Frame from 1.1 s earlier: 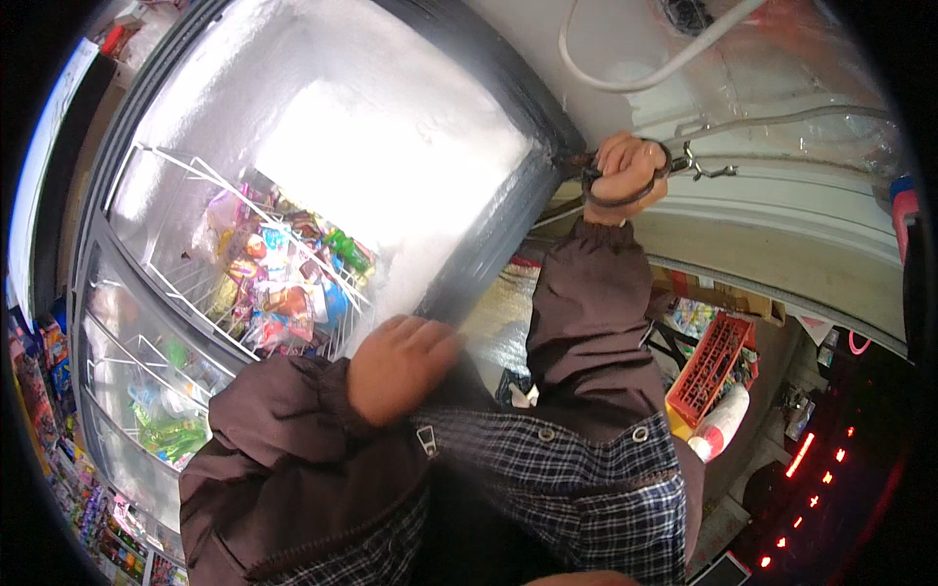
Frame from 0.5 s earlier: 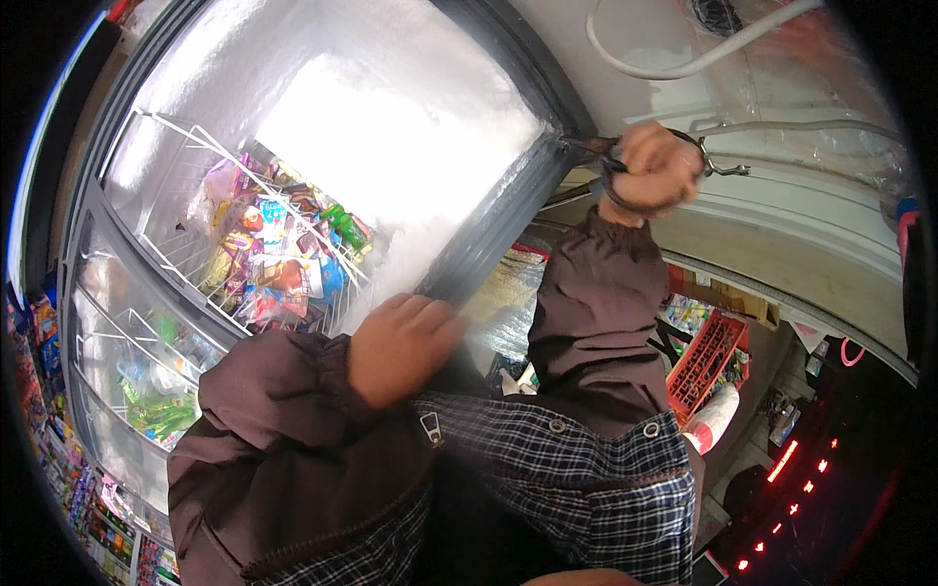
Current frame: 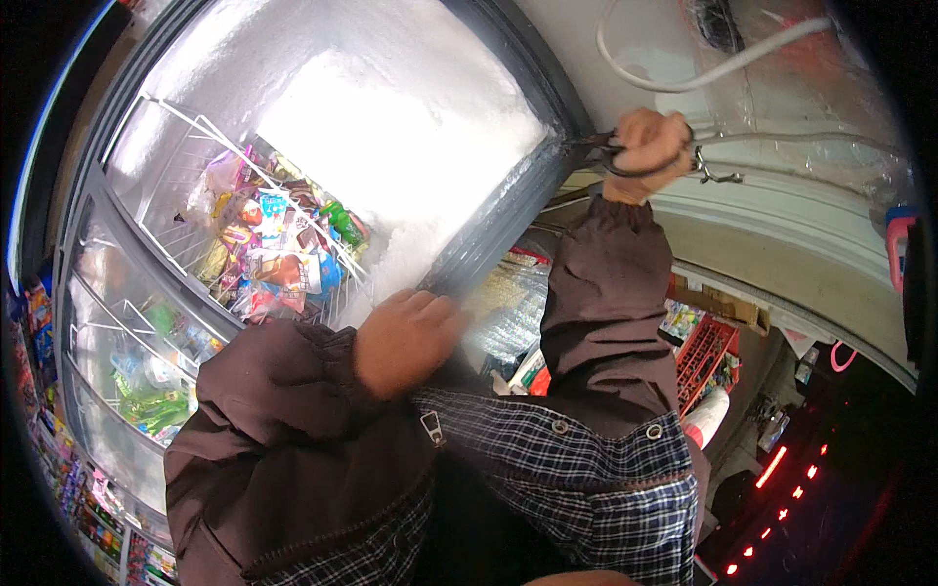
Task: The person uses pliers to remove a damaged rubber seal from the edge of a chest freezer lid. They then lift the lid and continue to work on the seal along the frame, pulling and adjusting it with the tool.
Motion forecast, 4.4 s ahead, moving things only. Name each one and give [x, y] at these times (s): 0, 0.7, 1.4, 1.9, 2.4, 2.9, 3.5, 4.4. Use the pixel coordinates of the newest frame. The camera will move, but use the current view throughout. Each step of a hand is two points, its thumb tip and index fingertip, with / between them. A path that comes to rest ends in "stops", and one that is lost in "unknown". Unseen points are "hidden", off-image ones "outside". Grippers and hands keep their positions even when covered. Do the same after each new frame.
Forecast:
dark metal scissors: [613, 145] [616, 121] [610, 116] [597, 116] [554, 278] [609, 307] [624, 259] [428, 217]
sliding glass freezer lid: [135, 349] [135, 349] [135, 349] [135, 349] [135, 349] [135, 349] [135, 349] [299, 338]
left hand: [447, 339]/[463, 319] [442, 339]/[455, 319] [438, 337]/[450, 319] [435, 336]/[447, 316] [443, 316]/[456, 301] [542, 105]/[547, 93] [519, 271]/[509, 263] [342, 471]/[322, 488]
right hand: [662, 120]/[653, 150] [668, 84]/[652, 105] [662, 72]/[648, 97] [655, 77]/[639, 103] [619, 229]/[599, 263] [611, 302]/[596, 318] [621, 271]/[613, 277] [416, 236]/[421, 204]

